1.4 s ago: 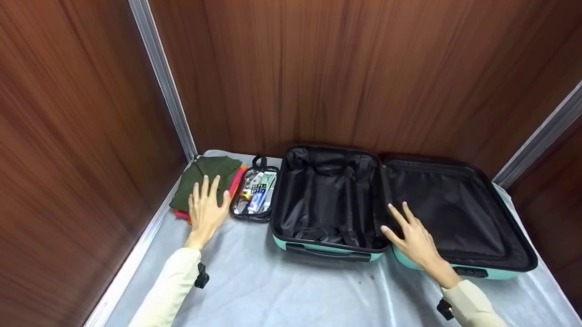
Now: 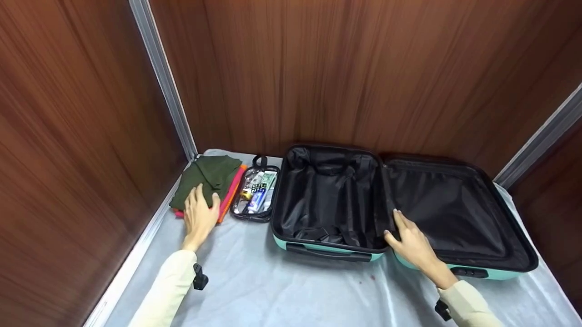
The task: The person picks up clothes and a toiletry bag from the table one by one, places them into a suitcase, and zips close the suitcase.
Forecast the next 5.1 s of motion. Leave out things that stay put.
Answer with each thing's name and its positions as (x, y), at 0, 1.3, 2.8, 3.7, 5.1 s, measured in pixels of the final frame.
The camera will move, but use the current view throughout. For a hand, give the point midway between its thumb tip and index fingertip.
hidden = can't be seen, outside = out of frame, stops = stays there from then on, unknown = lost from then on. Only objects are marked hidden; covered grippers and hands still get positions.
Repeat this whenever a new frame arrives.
left hand: (213, 186) (206, 197) (195, 198) (199, 193) (188, 202)

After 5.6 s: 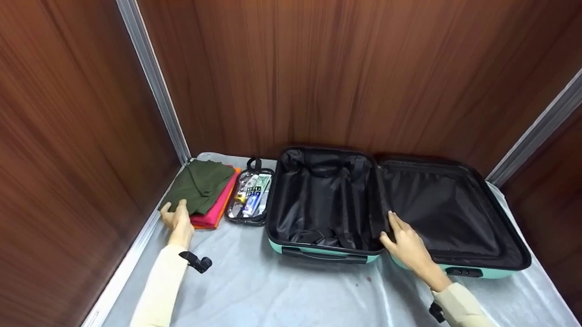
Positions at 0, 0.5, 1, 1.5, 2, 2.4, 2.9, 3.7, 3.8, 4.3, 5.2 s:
left hand: (182, 200) (177, 191) (191, 195) (189, 203) (187, 203) (187, 201) (183, 205) (179, 191) (179, 189) (179, 181) (181, 173)

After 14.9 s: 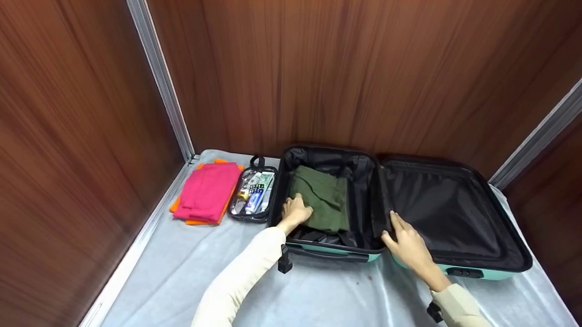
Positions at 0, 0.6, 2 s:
left hand: (310, 201) (304, 191) (292, 181)

